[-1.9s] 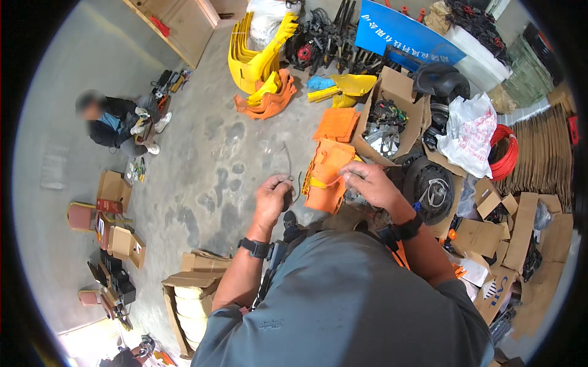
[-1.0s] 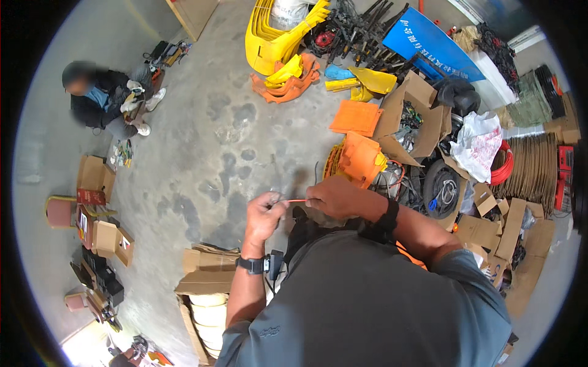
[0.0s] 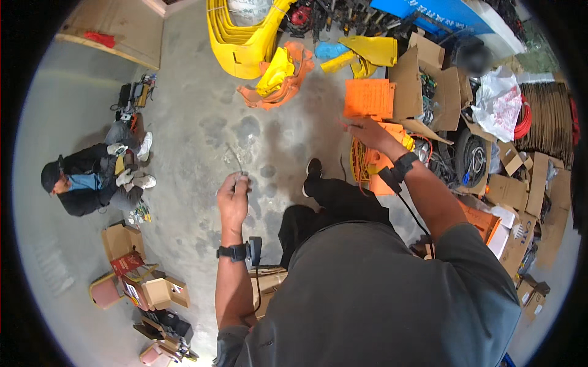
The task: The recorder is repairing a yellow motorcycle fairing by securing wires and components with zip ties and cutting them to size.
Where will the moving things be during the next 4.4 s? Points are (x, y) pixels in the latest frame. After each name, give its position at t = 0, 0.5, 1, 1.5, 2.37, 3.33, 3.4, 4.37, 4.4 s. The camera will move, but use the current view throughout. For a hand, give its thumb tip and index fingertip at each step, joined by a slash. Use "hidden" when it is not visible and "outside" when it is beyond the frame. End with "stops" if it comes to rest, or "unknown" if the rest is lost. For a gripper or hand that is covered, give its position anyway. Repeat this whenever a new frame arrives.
black wire with blue connector: (237, 160) (276, 95) (302, 103) (298, 87) stops
short red wire: (350, 126) (318, 76) (303, 99) (306, 98) (296, 91) (295, 94) stops
left hand: (244, 179)/(247, 177) (282, 127)/(281, 126) (302, 125)/(301, 125) (297, 102)/(294, 96) (296, 104)/(292, 95) (288, 95)/(288, 99) stops
right hand: (348, 130)/(348, 130) (321, 85)/(321, 88) (307, 101)/(309, 103) (306, 99)/(307, 100) (298, 91)/(300, 90) (294, 96)/(294, 94) stops

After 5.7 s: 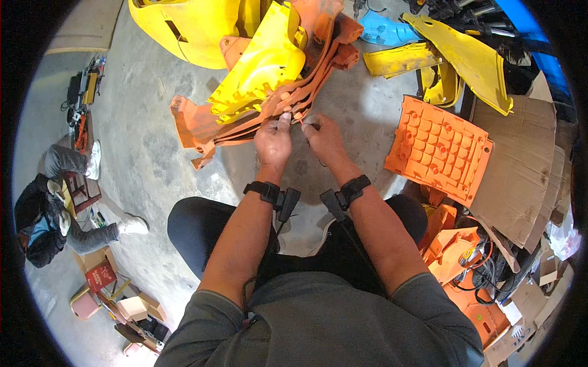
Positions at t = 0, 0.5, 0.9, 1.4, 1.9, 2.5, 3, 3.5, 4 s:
short red wire: (302, 121) (301, 119) (297, 114) (294, 115) (295, 111) (293, 107) (302, 120) (316, 125) (330, 88)
left hand: (286, 116)/(281, 132) (286, 116)/(281, 130) (288, 119)/(284, 131) (287, 117)/(282, 132) (287, 117)/(285, 129) (285, 112)/(285, 128) (283, 109)/(279, 123) (293, 107)/(299, 93) (295, 103)/(297, 105)
right hand: (303, 128)/(306, 124) (302, 120)/(306, 111) (298, 119)/(300, 113) (296, 121)/(295, 115) (296, 115)/(297, 110) (303, 99)/(300, 100) (298, 124)/(298, 119) (310, 132)/(302, 128) (323, 105)/(321, 108)

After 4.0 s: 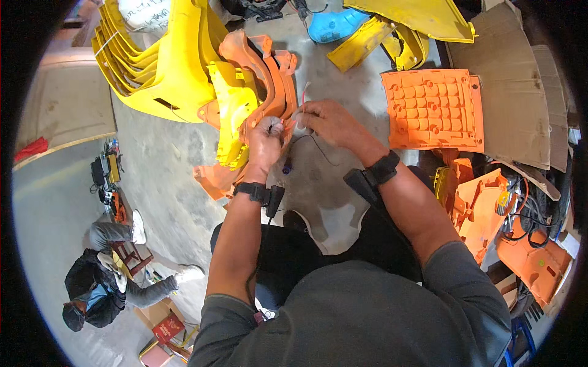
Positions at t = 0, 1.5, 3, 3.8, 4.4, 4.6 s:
short red wire: (302, 101) (271, 115) (289, 124) (279, 126) stops
left hand: (282, 125)/(284, 125) (280, 121)/(284, 126) (287, 129)/(287, 126) (269, 118)/(270, 132) (255, 125)/(258, 135) (253, 123)/(259, 132)
right hand: (299, 118)/(300, 120) (289, 120)/(291, 116) (288, 127)/(289, 127) (298, 129)/(297, 125) stops

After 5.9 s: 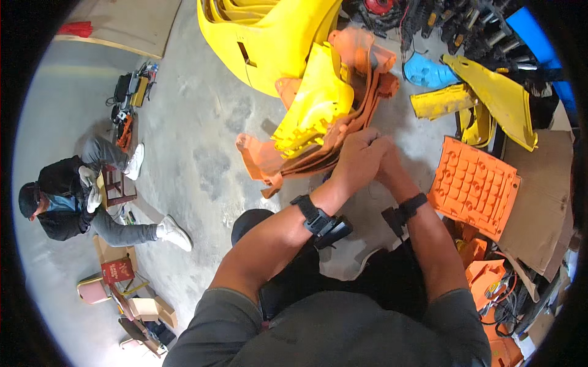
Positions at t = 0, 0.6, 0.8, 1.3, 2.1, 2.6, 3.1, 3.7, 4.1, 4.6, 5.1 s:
short red wire: hidden (359, 147) (362, 145) (372, 140) hidden hidden hidden hidden hidden hidden hidden
stack of yellow and orange fairing panels: (320, 108) (359, 100) (353, 109) (357, 113) (355, 127) (358, 123) (358, 132) (364, 141) (362, 142) (352, 142) (340, 135)
left hand: (392, 142)/(384, 155) (372, 104)/(375, 109) (346, 122)/(341, 108) (354, 142)/(355, 125) (379, 179)/(380, 167) (363, 166)/(356, 155) (326, 115)/(328, 105) (339, 149)/(325, 133) (331, 147)/(317, 138) (320, 156)/(309, 136) (318, 157)/(304, 141)
right hand: (363, 158)/(366, 149) (367, 153)/(366, 148) (367, 150)/(366, 146) (373, 151)/(373, 152) (355, 150)/(359, 152) (361, 145)/(364, 146) (358, 153)/(360, 152) (383, 130)/(384, 128) (368, 134)/(371, 133) (350, 127)/(354, 128) (345, 112)/(345, 113)

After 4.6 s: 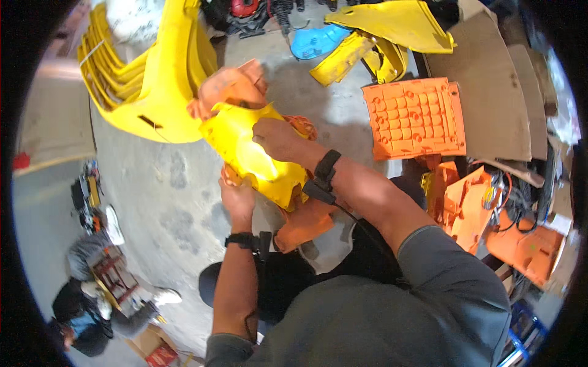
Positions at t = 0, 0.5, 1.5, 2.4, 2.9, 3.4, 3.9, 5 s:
black wire with blue connector: hidden hidden (323, 161) (344, 96) (339, 39) (238, 101) (241, 134) (244, 116)
stack of yellow and orange fairing panels: (259, 154) (244, 156) (258, 149) stops
left hand: (248, 178)/(230, 167) (247, 180)/(229, 173) (241, 173)/(228, 172) (248, 172)/(229, 162) (239, 186)/(211, 181) (261, 169)/(262, 158) (195, 178)/(203, 183) (196, 184)/(204, 169)
right hand: (254, 141)/(259, 139) (241, 132)/(244, 132) (334, 154)/(335, 153) (352, 99)/(352, 100) (361, 63)/(349, 53) (300, 83)/(294, 76) (323, 115)/(323, 113) (322, 124)/(314, 116)

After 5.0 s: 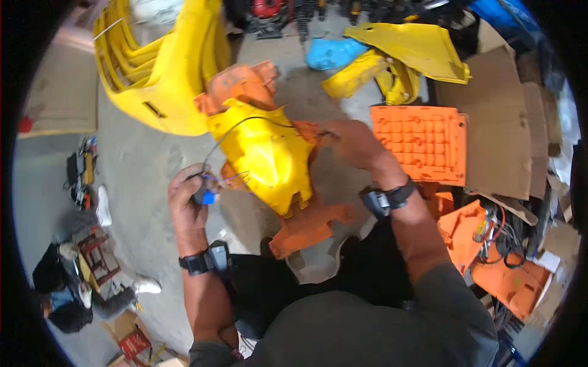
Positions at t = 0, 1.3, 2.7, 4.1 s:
black wire with blue connector: (253, 118) (226, 122) (257, 123) outside
left hand: (193, 180)/(203, 166) (220, 179)/(215, 163) (224, 182)/(220, 184) outside
right hand: (329, 138)/(322, 128) (328, 120)/(326, 106) (259, 157)/(262, 160) outside

